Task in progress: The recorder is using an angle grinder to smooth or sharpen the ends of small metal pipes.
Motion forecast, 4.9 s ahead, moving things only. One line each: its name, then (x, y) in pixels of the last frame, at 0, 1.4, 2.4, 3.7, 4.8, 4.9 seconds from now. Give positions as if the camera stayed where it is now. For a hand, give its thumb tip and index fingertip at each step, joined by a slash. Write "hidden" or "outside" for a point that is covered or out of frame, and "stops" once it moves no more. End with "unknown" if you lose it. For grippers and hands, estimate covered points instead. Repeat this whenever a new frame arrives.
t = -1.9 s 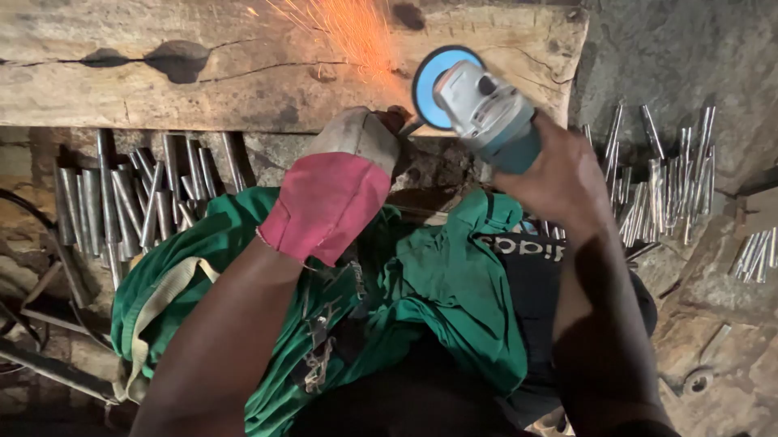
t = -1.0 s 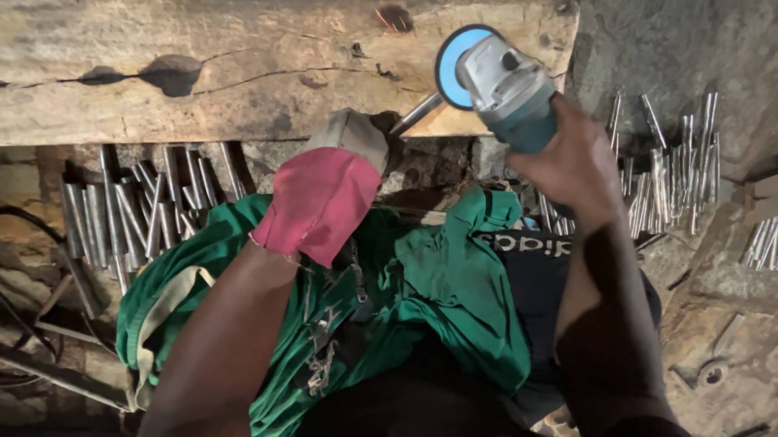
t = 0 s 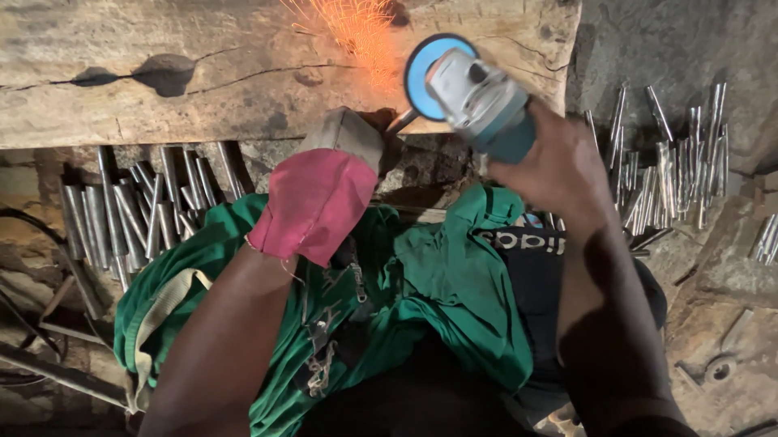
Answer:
angle grinder with blue disc: (480, 102) (497, 106) (472, 124) (480, 114) (533, 92) (517, 97)
small shiny metal pipe: (402, 121) (409, 126) (395, 140) (398, 125) (420, 122) (415, 125)
left hand: (391, 132)/(390, 130) (395, 153)/(386, 165) (372, 125)/(398, 125) (371, 145)/(363, 145) (391, 159)/(388, 167) (391, 161)/(388, 169)
right hand: (495, 166)/(526, 105) (507, 169)/(534, 111) (489, 186)/(512, 126) (495, 180)/(519, 124) (530, 165)/(562, 109) (520, 166)/(551, 111)

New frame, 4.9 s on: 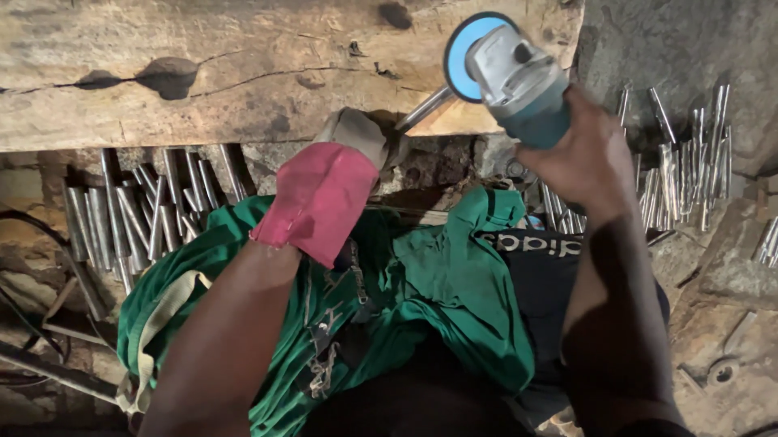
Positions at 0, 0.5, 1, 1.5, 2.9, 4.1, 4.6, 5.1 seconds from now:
angle grinder with blue disc: (520, 83) (497, 96) (479, 108) (545, 72) (533, 78) (555, 81) (550, 98) (539, 91)
small shiny metal pipe: (417, 113) (414, 114) (404, 120) (417, 112) (420, 111) (416, 107) (409, 88) (409, 81)
left hand: (393, 150)/(389, 158) (399, 135)/(400, 137) (388, 135)/(388, 123) (357, 141)/(356, 144) (372, 135)/(367, 141) (372, 130)/(370, 132) (377, 116)/(372, 117) (368, 133)/(367, 126)
right hand: (523, 153)/(555, 97) (503, 162)/(532, 99) (497, 169)/(523, 106) (545, 146)/(575, 87) (531, 154)/(567, 90) (546, 150)/(573, 99) (551, 161)/(558, 115) (532, 155)/(552, 111)

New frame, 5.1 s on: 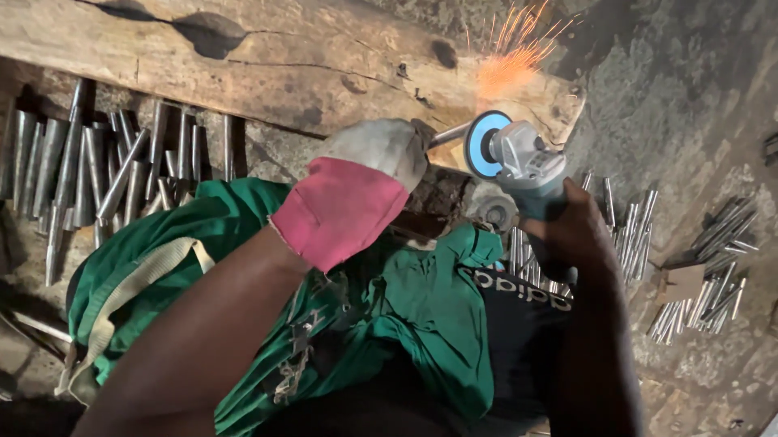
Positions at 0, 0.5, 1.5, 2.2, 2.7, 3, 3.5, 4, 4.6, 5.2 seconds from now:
angle grinder with blue disc: (531, 170) (527, 175) (530, 177) (518, 146) (509, 158) (510, 178) (505, 183) (508, 149) (508, 160) (503, 179)
small shiny metal pipe: (445, 136) (443, 132) (436, 132) (447, 147) (432, 144) (434, 136) (439, 128) (440, 138) (434, 140) (445, 118)
left hand: (394, 171)/(393, 164) (325, 169)/(331, 161) (371, 142)/(373, 115) (368, 166)/(398, 147) (388, 196)/(411, 162) (388, 187)/(404, 157) (368, 164)/(359, 168) (394, 163)/(413, 136) (403, 153)/(395, 154) (385, 146)/(383, 150)
right hand: (516, 223)/(537, 189) (519, 225)/(533, 195) (517, 229)/(542, 195) (505, 204)/(536, 172) (501, 209)/(526, 175) (507, 228)/(524, 189) (504, 231)/(529, 190) (498, 202)/(522, 166) (501, 212)/(522, 175) (501, 227)/(519, 181)

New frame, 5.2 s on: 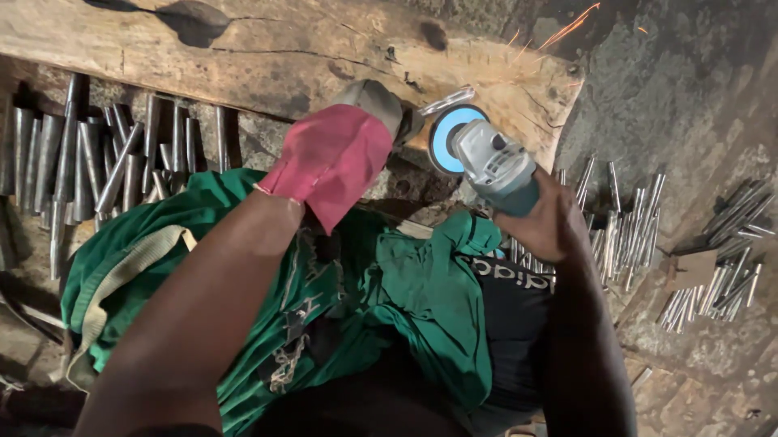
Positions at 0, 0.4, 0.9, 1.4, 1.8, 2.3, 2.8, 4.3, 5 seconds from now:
angle grinder with blue disc: (498, 168) (507, 164) (508, 164) (518, 157) (521, 130) (511, 155) (514, 159) (503, 137) (524, 121)
small shiny metal pipe: (438, 106) (428, 114) (429, 117) (424, 115) (436, 124) (429, 121) (432, 115) (429, 124) (395, 34)
left hand: (376, 137)/(375, 141) (376, 146)/(369, 157) (385, 157)/(397, 126) (354, 148)/(354, 145) (379, 119)/(376, 110) (381, 130)/(382, 110) (379, 140)/(375, 133) (398, 134)/(403, 122) (422, 112)/(410, 115)
right hand: (498, 217)/(516, 169) (504, 216)/(525, 172) (503, 215)/(521, 175) (510, 212)/(532, 176) (504, 188)/(534, 156) (506, 208)/(524, 171) (510, 212)/(529, 175) (493, 190)/(515, 153) (499, 173)/(541, 142)

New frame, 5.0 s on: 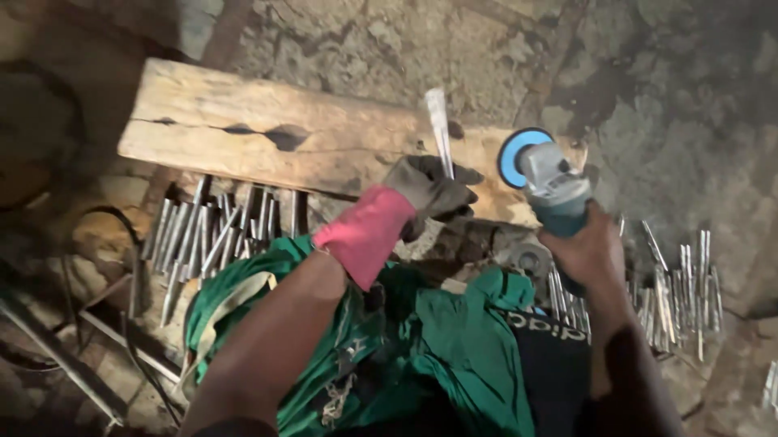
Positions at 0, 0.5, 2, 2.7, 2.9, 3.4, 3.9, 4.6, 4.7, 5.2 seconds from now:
angle grinder with blue disc: (557, 191) (582, 197) (569, 202) (562, 204) (559, 205) (527, 211) (541, 204) (542, 205) (530, 210) (555, 203)
small shiny metal pipe: (441, 136) (410, 168) (472, 212) (477, 206) (476, 207) (460, 207) (466, 205) (470, 206) (465, 208) (473, 203)
left hand: (465, 188)/(456, 191) (424, 163)/(436, 155) (423, 250)/(420, 255) (416, 221)/(416, 223) (421, 221)/(420, 222) (428, 215)/(432, 208) (417, 221)/(416, 218) (418, 220)/(417, 220) (411, 212)/(411, 217) (424, 213)/(420, 212)
right hand: (539, 235)/(576, 208) (553, 236)/(591, 211) (559, 246)/(593, 214) (558, 252)/(590, 215) (557, 251)/(581, 212) (533, 258)/(556, 220) (541, 253)/(567, 211) (536, 251)/(569, 216) (528, 256)/(557, 221) (546, 251)/(576, 217)

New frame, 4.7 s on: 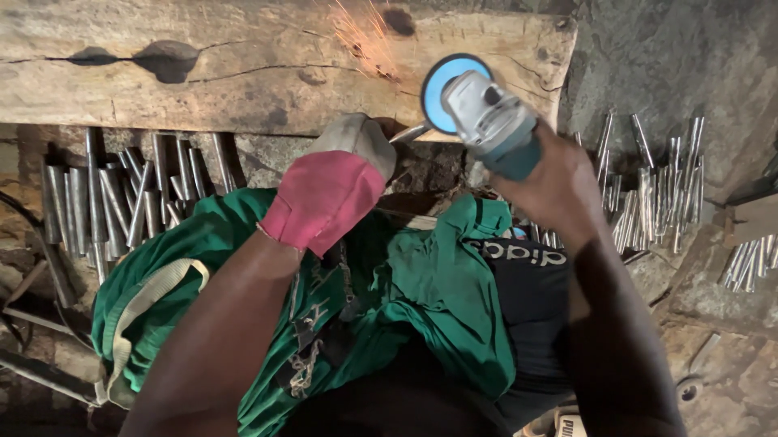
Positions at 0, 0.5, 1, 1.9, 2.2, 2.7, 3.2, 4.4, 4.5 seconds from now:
angle grinder with blue disc: (492, 121) (523, 107) (522, 108) (504, 115) (493, 119) (529, 105) (496, 122) (520, 105) (528, 101)
small shiny metal pipe: (410, 134) (417, 128) (416, 126) (411, 128) (407, 129) (416, 126) (410, 132) (423, 126) (424, 124)
left hand: (343, 150)/(344, 156) (357, 150)/(351, 150) (375, 148)/(368, 150) (375, 134)/(368, 142) (376, 154)/(376, 147) (372, 148)/(367, 146) (381, 144)/(369, 153) stops
right hand: (493, 180)/(526, 130) (514, 169)/(548, 121) (519, 172)/(546, 114) (507, 177)/(538, 121) (501, 180)/(529, 127) (525, 167)/(559, 117) (502, 182)/(531, 130) (518, 169)/(556, 114) (523, 168)/(559, 112)

